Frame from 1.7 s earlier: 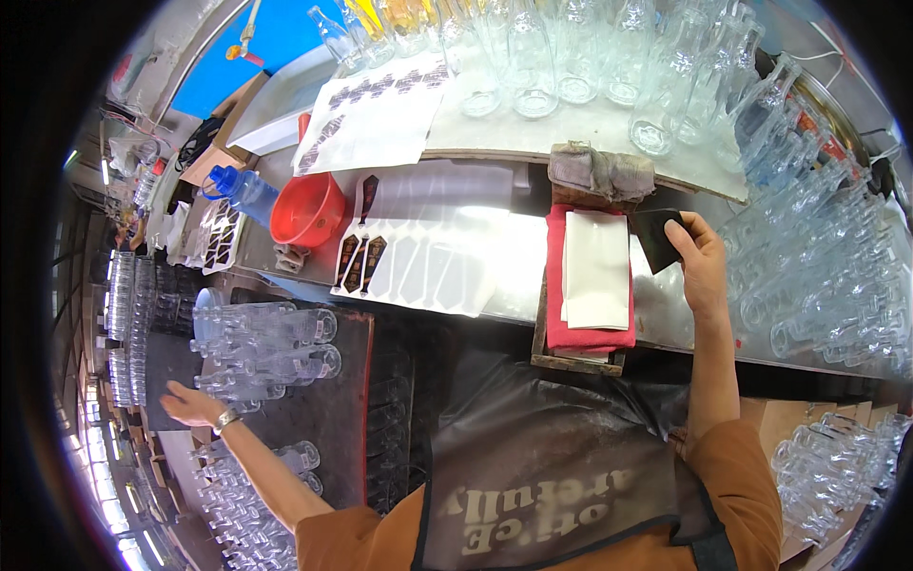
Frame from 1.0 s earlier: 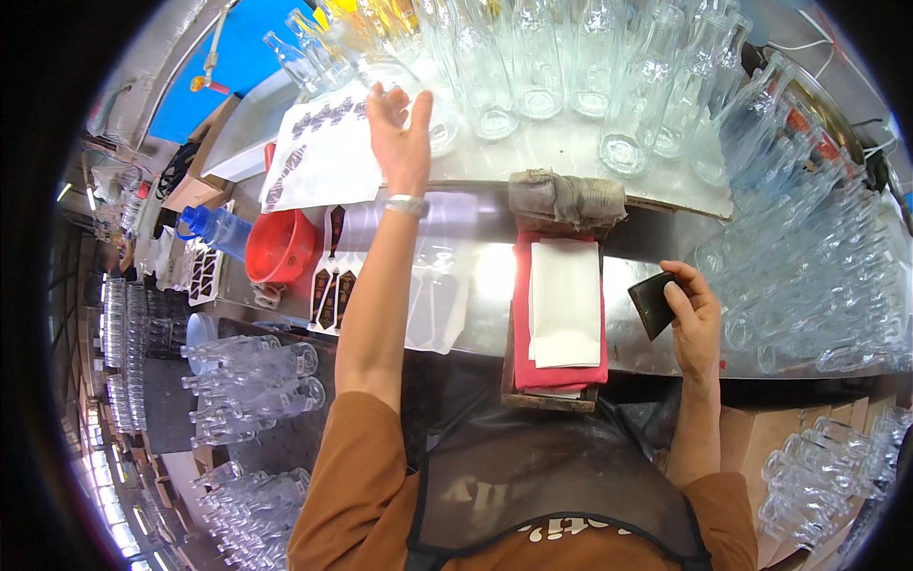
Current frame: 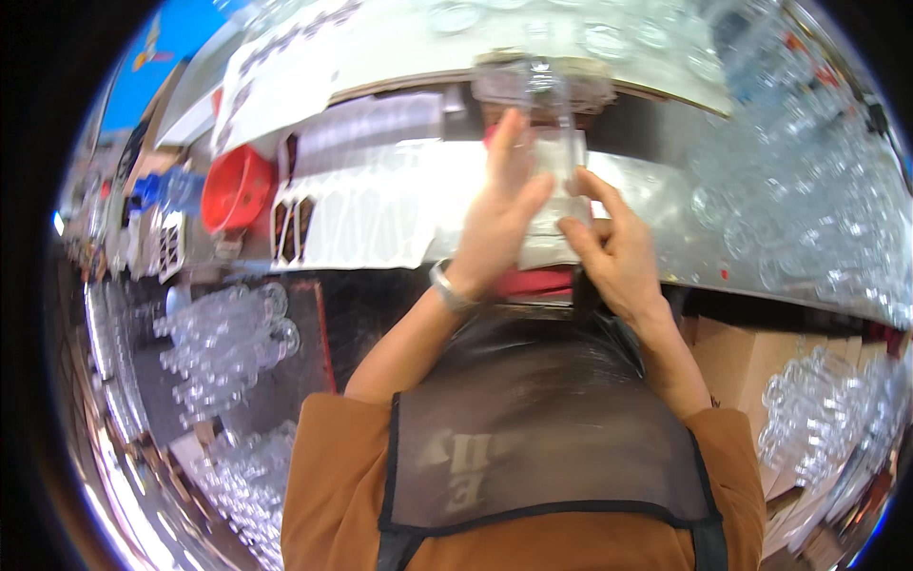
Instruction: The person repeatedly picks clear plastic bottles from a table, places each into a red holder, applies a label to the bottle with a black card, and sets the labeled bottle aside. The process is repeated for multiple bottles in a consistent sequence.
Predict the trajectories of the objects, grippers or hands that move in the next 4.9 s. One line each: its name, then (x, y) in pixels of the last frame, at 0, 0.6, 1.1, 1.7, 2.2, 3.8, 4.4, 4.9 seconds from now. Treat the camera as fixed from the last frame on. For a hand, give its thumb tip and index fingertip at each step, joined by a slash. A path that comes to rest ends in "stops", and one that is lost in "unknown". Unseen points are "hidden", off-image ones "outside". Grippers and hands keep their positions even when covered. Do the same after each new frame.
black scraper card: (582, 290) (636, 284) (649, 287) (647, 273) (601, 266) (604, 274) (600, 275) (630, 202)
black tie-shaped label: (304, 224) (310, 232) (345, 248) (563, 157) (557, 148) (550, 162) (548, 163) (558, 165)
left hand: (548, 180)/(513, 112) (371, 218)/(341, 199) (347, 270)/(348, 261) (543, 208)/(559, 187) (548, 161)/(556, 103) (543, 195)/(516, 129) (540, 190)/(516, 127) (546, 157)/(536, 91)
right hand: (565, 222)/(581, 171) (633, 211)/(633, 181) (646, 214)/(643, 191) (642, 200)/(632, 180) (562, 186)/(570, 152) (568, 186)/(571, 156) (564, 190)/(567, 159) (661, 163)/(630, 167)

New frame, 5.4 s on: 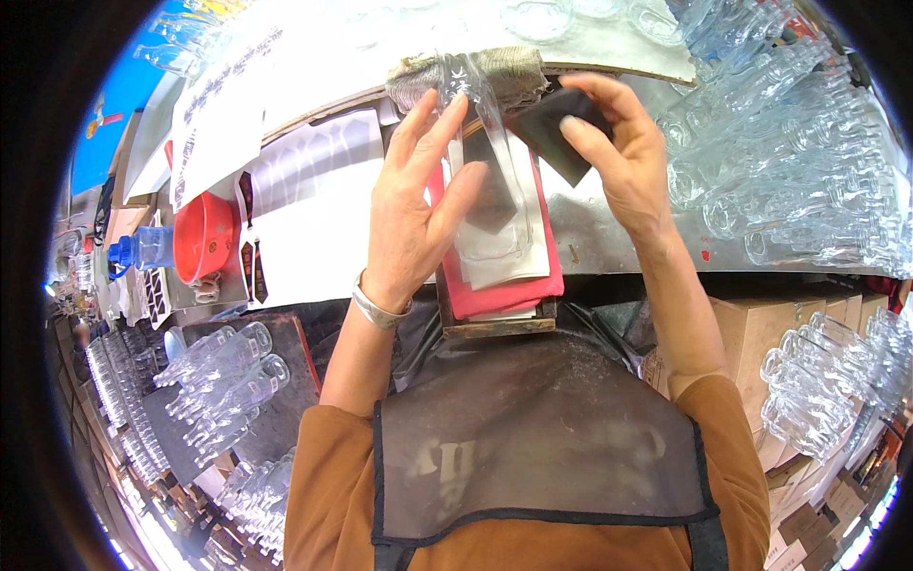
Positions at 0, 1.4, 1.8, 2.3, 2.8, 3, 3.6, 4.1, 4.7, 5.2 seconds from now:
black scraper card: (556, 133) hidden hidden (533, 170) (504, 73) (535, 26) (542, 195) (545, 206) (454, 42) (474, 204)
black tie-shaped label: (486, 178) (495, 169) (485, 148) (477, 179) (484, 176) (490, 179) (486, 174) (490, 177) (490, 176) (481, 147)
left hand: (479, 170)/(462, 101) (502, 281)/(416, 157) (488, 263)/(402, 165) (470, 262)/(408, 166) (476, 266)/(416, 168) (455, 208)/(420, 140) (436, 79)/(484, 106) (441, 92)/(486, 103) (455, 224)/(403, 154) (508, 260)/(425, 165)
right hand: (565, 124)/(562, 85) (496, 277)/(474, 273) (483, 230)/(466, 222) (536, 216)/(511, 203) (515, 68)/(503, 24) (540, 24)/outside (515, 111)/(478, 72) (520, 124)/(486, 80) (471, 72)/(445, 43) (525, 216)/(496, 201)

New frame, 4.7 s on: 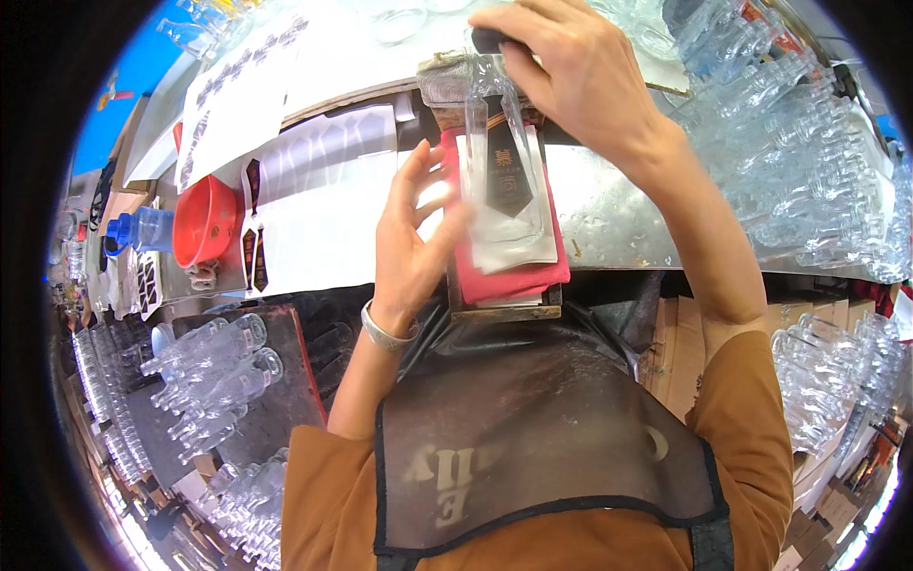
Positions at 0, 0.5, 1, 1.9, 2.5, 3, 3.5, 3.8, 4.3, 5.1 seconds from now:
black scraper card: (489, 40) (495, 185) (543, 220) (600, 267) hidden hidden hidden (569, 246) (607, 182) (550, 126)
clear bottle: (502, 157) (497, 154) (507, 144) (525, 150) (501, 151) (496, 144) (500, 160) stops
black tie-shaped label: (505, 167) (499, 140) hidden hidden (496, 151) hidden hidden hidden hidden hidden
clear barcode label: hidden hidden hidden (243, 123) (329, 112) (502, 156) stops
left hand: (471, 208)/(423, 143) (516, 250)/(448, 151) (522, 242)/(466, 153) (281, 122)/(248, 112) (324, 134)/(331, 117) (519, 224)/(526, 180) (495, 174)/(486, 112) (493, 171)/(495, 116) (498, 174)/(495, 116) (499, 178)/(493, 116)
right hand: (501, 68)/(482, 40) (540, 201)/(517, 182) (554, 207)/(546, 181) (585, 200)/(584, 178) (533, 241)/(542, 178) (529, 239)/(536, 173) (549, 233)/(547, 177) (534, 168)/(534, 144) (622, 131)/(590, 143) (561, 123)/(551, 84)

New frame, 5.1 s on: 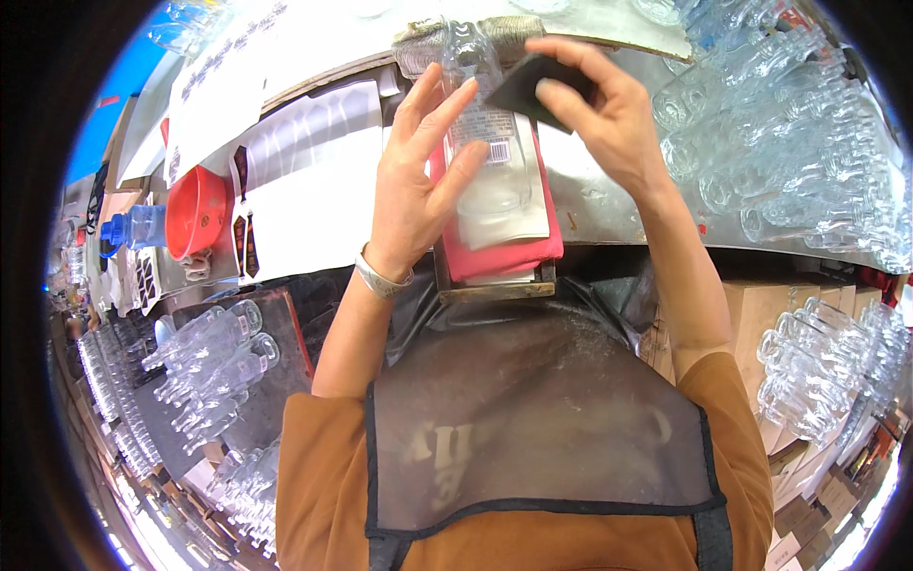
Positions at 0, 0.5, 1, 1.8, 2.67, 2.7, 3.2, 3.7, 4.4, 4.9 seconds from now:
black scraper card: (536, 91) (497, 35) (517, 58) (541, 89) (466, 92) (510, 26) (585, 203) (554, 181) (560, 207) (562, 178)
clear bottle: (485, 131) (486, 124) (479, 85) (478, 129) (483, 122) (489, 120) (262, 72) outside hidden hidden
clear bottle: outside outside outside outside outside outside outside outside outside (348, 39)
clear barcode label: (486, 128) (486, 125) (482, 127) (476, 130) (486, 127) (490, 121) (264, 76) outside hidden hidden
left hand: (482, 148)/(473, 84) (498, 217)/(415, 113) (516, 218)/(399, 129) (482, 225)/(421, 130) (473, 7)/outside (475, 7)/outside (172, 38)/(167, 27) unknown
right hand: (548, 88)/(535, 48) (504, 50)/(486, 22) (471, 140)/(450, 134) (550, 119)/(542, 94) (483, 96)/(486, 81) (498, 88)/(497, 72) (590, 207)/(590, 190) (562, 184)/(561, 166) (581, 191)/(565, 157) (480, 73)/(468, 34)

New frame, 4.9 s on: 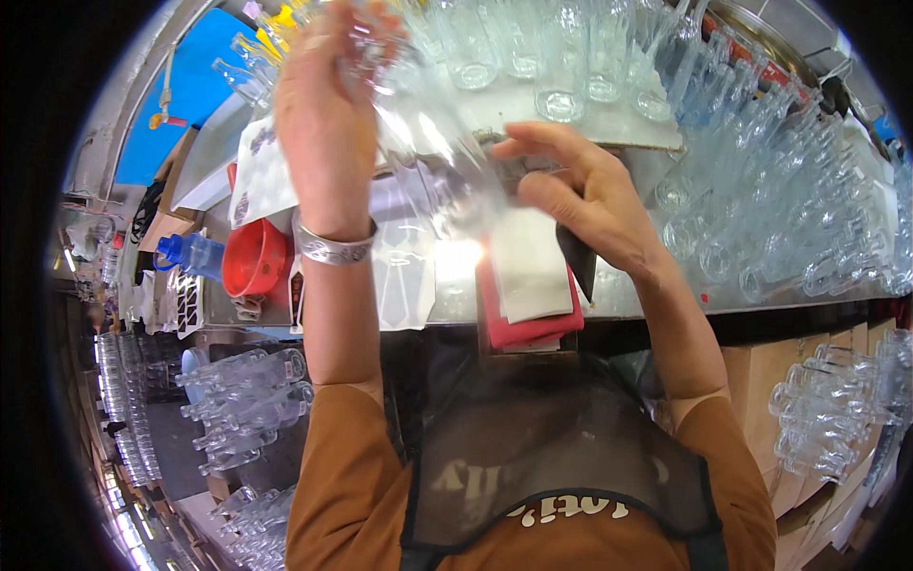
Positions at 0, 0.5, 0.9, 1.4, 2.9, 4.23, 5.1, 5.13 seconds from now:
black scraper card: (578, 260) (573, 305) (602, 320) (616, 316) (614, 300) (584, 319) (576, 315) (576, 314)
clear bottle: (424, 143) (521, 225) (532, 230) (524, 227) stops
black tie-shaped label: (304, 227) (304, 227) (304, 227) (315, 252) (529, 223) (525, 238) stops
left hand: (336, 28)/(363, 9) (518, 258)/(495, 208) (457, 245)/(422, 205) (379, 255)/(333, 242) (524, 264)/(523, 251) (518, 272)/(483, 206) (516, 259)/(493, 210) (516, 260)/(493, 210)
right hand: (522, 184)/(511, 149) (538, 251)/(539, 226) (578, 264)/(572, 233) (599, 252)/(590, 239) (596, 239)/(586, 227) (547, 264)/(548, 226) (539, 256)/(542, 228) (539, 256)/(542, 228)

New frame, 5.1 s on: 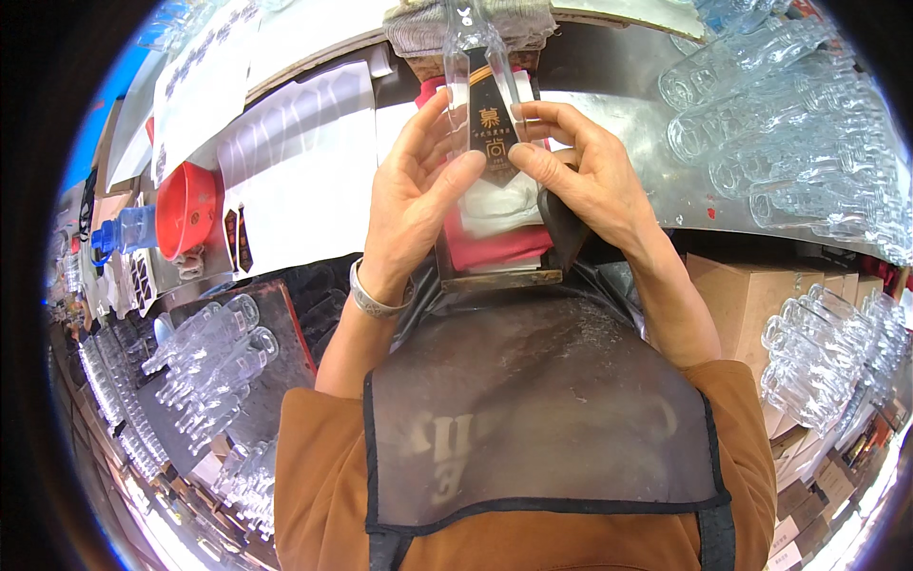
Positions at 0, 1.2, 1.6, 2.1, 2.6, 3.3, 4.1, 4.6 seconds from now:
black scraper card: (564, 228) (509, 59) (588, 87) (559, 167) (565, 177) (523, 6) (525, 23) (519, 5)
left hand: (481, 159)/(447, 95) (402, 79)/(428, 76) (476, 29)/(472, 65) (451, 40)/(488, 69) (451, 48)/(489, 65) (477, 50)/(483, 61) (454, 50)/(482, 59) (459, 103)/(426, 72)
right hand: (513, 153)/(516, 115) (527, 61)/(509, 32) (593, 31)/(559, 37) (537, 99)/(481, 42) (545, 112)/(492, 52) outside (527, 10)/outside outside

